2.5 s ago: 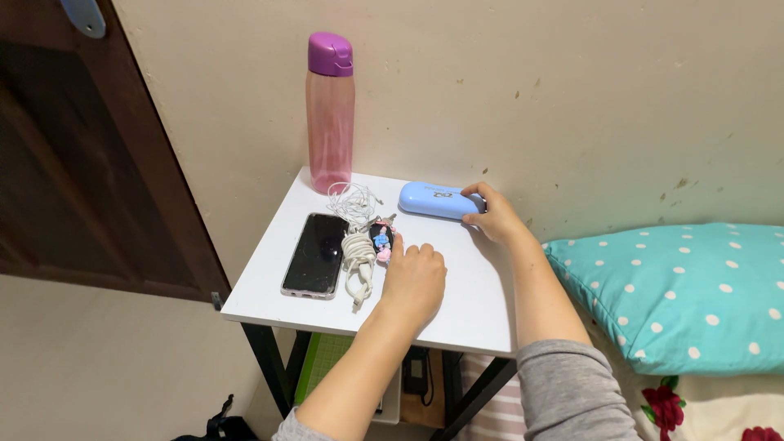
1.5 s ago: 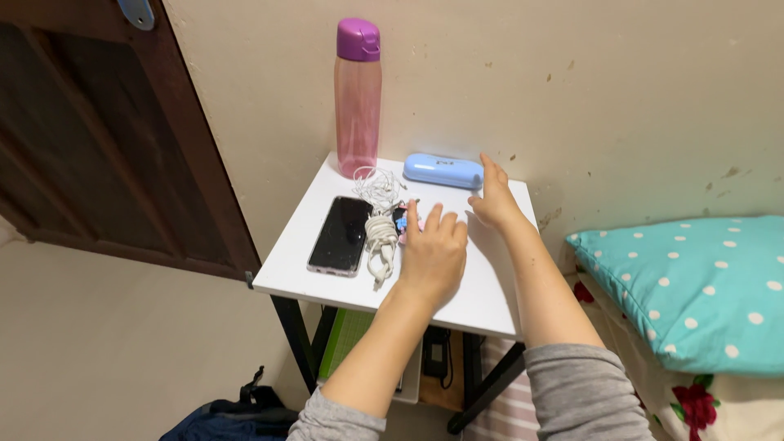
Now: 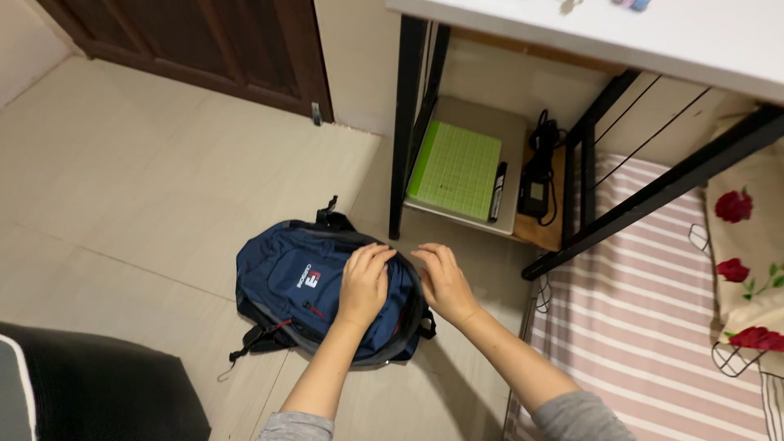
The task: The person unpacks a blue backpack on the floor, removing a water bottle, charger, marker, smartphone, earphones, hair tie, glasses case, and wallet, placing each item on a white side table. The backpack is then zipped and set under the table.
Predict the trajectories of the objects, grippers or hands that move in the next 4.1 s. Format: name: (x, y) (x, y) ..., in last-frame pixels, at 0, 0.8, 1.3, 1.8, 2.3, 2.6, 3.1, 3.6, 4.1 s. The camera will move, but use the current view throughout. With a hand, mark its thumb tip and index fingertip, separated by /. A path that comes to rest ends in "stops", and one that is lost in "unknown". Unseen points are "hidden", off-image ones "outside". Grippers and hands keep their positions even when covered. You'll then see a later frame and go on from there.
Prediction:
blue backpack: (328, 292) (322, 285) (321, 285) (317, 283) (314, 284) (310, 283) (335, 298) (340, 307) (311, 297)
left hand: (384, 266)/(392, 251) (352, 310)/(371, 278) (334, 297)/(360, 278) (367, 326)/(336, 287) (340, 305)/(338, 299) (325, 295)/(323, 292) (317, 293)/(315, 293) (305, 292)/(307, 291) (314, 293)/(310, 295)
right hand: (424, 273)/(415, 252) (406, 316)/(398, 310) (400, 311)/(387, 298) (398, 313)/(375, 292) (395, 316)/(373, 306) (385, 313)/(377, 301) (354, 305)/(346, 296) (326, 284)/(322, 281) (334, 297)/(334, 290)

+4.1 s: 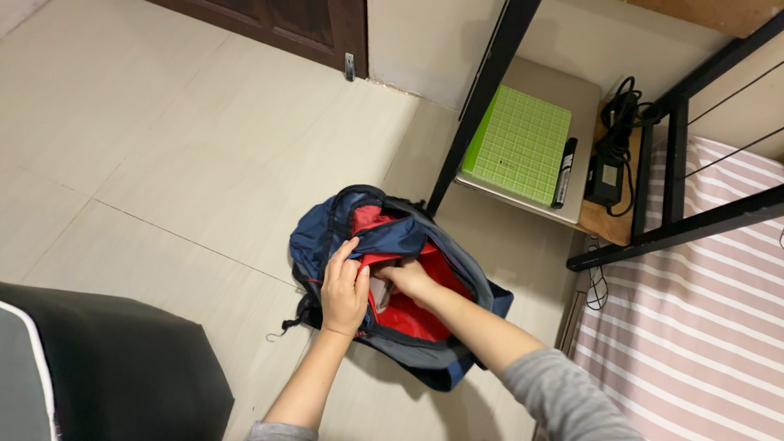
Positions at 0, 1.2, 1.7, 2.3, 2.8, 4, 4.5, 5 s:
blue backpack: (392, 282) (428, 294) stops
beige wallet: (381, 289) (458, 285) (471, 268) (557, 182) outside outside outside outside
left hand: (365, 266)/(360, 268) (407, 258)/(420, 255) (447, 278)/(436, 238) (511, 200)/(470, 142) outside outside outside outside
right hand: (378, 270)/(377, 261) (482, 277)/(474, 258) (503, 260)/(490, 233) (587, 260)/(628, 156) outside outside outside outside

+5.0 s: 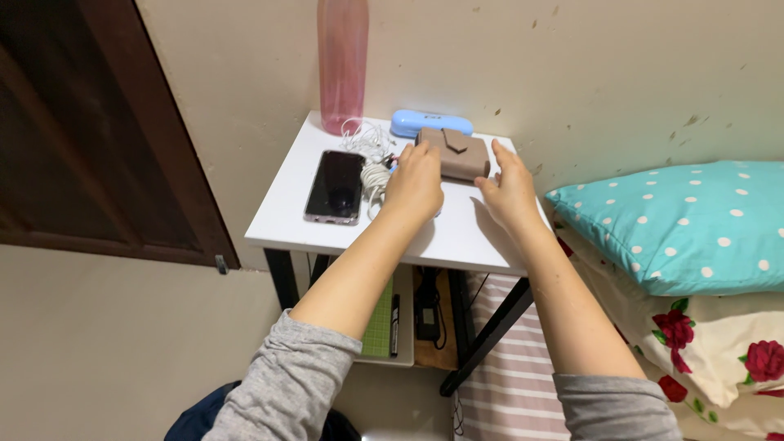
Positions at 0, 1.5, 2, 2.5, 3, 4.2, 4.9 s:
blue backpack: (208, 414) outside outside stops
left hand: (429, 184)/(434, 159) outside outside outside outside outside outside
right hand: (479, 180)/(496, 139) outside outside outside outside (327, 392)/(329, 390) outside

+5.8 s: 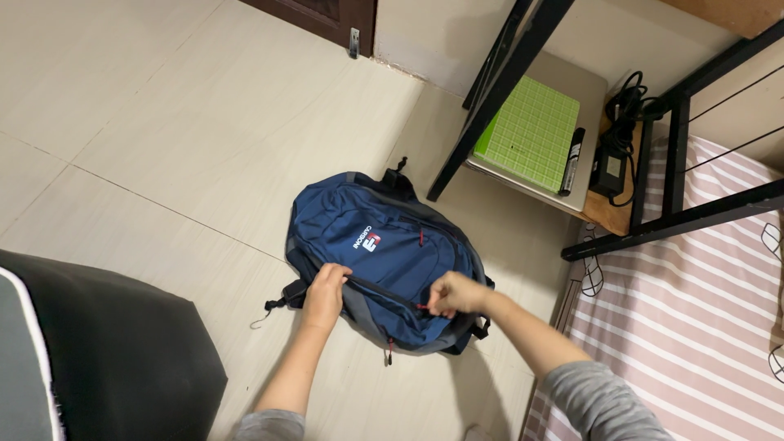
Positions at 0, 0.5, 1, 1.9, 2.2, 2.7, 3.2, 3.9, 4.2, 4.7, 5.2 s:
blue backpack: (386, 261) (386, 256) (389, 261) (395, 273) (405, 282) (371, 264) (363, 251) (361, 251) (357, 255) (364, 264) (377, 283)
left hand: (343, 276)/(347, 271) (394, 296)/(394, 282) (429, 322)/(422, 317) (458, 297)/(448, 299) (469, 318)/(459, 317) (416, 245)/(417, 256) (392, 218)/(396, 228) (419, 310)/(419, 295) (399, 318)/(407, 317) (460, 301)/(438, 285) (463, 332)/(454, 323)
right hand: (433, 311)/(432, 309) (458, 298)/(450, 296) (479, 250)/(478, 247) (444, 230)/(444, 228) (434, 202)/(433, 200) (421, 220)/(424, 221) (433, 301)/(441, 300) (433, 305)/(435, 309) (467, 270)/(467, 268) (479, 269)/(475, 270) (473, 242)/(470, 241)

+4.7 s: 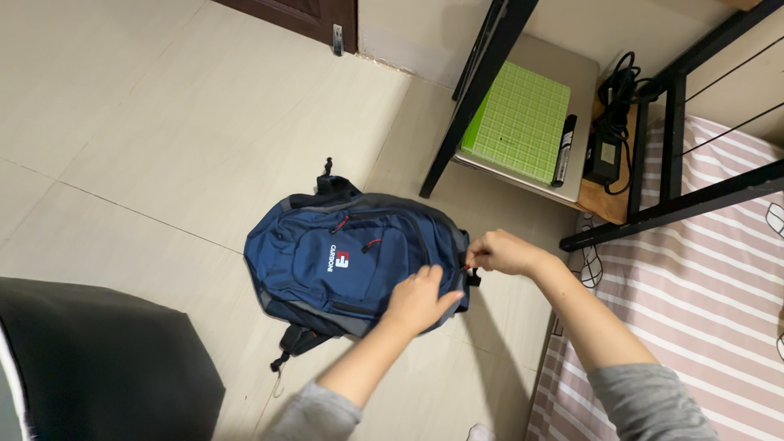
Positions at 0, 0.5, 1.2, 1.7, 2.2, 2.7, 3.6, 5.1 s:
blue backpack: (358, 263) (372, 281) (374, 287) (374, 292) (430, 303) (395, 282) (452, 266) (504, 209)
left hand: (457, 296)/(434, 281) (461, 327)/(451, 319) (460, 283)/(446, 286) (449, 291)/(436, 286) (409, 246)/(427, 223) (350, 233)/(361, 214) (386, 284)/(371, 272) (485, 218)/(471, 212)
right hand: (476, 262)/(472, 264) (468, 235)/(465, 234) (448, 247)/(445, 246) (438, 223)/(433, 220) (465, 246)/(470, 209) (502, 226)/(473, 231) (506, 296)/(527, 320) (543, 236)/(526, 195)

